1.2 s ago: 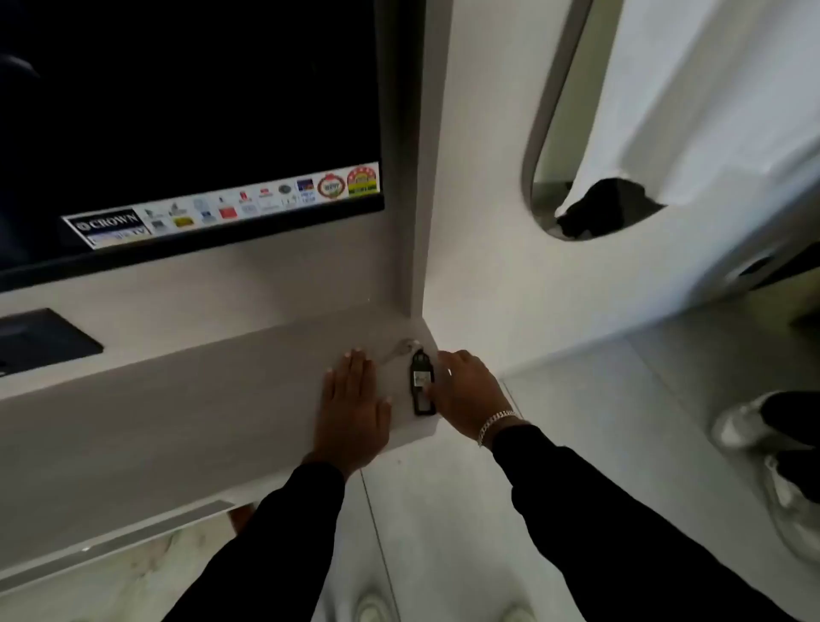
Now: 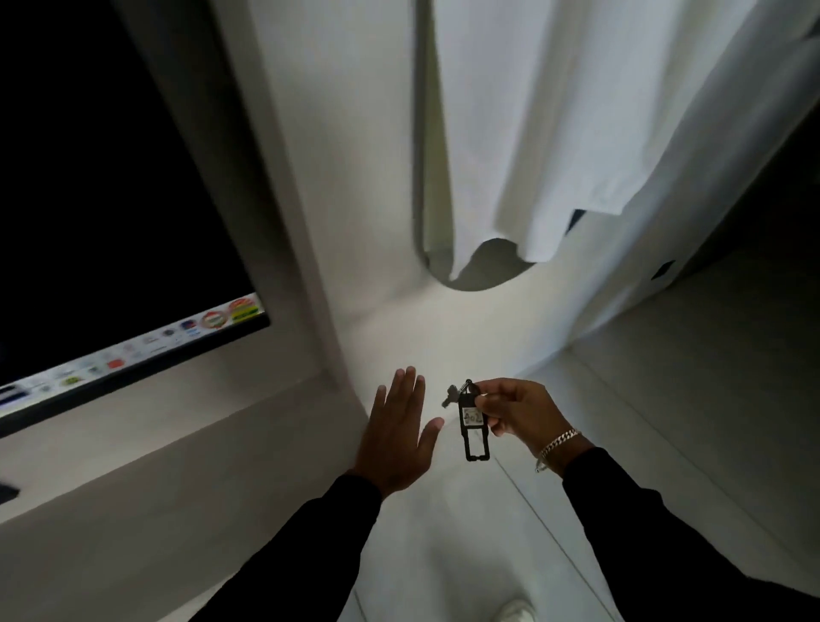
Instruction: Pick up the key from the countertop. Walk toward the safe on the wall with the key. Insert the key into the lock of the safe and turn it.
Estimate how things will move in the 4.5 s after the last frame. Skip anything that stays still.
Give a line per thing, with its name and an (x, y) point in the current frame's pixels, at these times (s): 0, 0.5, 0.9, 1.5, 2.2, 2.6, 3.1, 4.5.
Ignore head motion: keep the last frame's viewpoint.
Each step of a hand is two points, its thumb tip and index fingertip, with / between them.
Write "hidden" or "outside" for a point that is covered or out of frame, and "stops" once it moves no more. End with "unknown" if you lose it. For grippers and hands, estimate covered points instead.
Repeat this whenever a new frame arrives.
key with black rectangular fob: (471, 415) (672, 340) (771, 284) outside outside outside outside outside
left hand: (435, 419)/(419, 377) (626, 323)/(608, 292) (734, 261)/(722, 234) outside outside outside outside outside
right hand: (480, 406)/(471, 399) (682, 328)/(676, 320) (778, 278)/(780, 267) outside outside outside outside outside

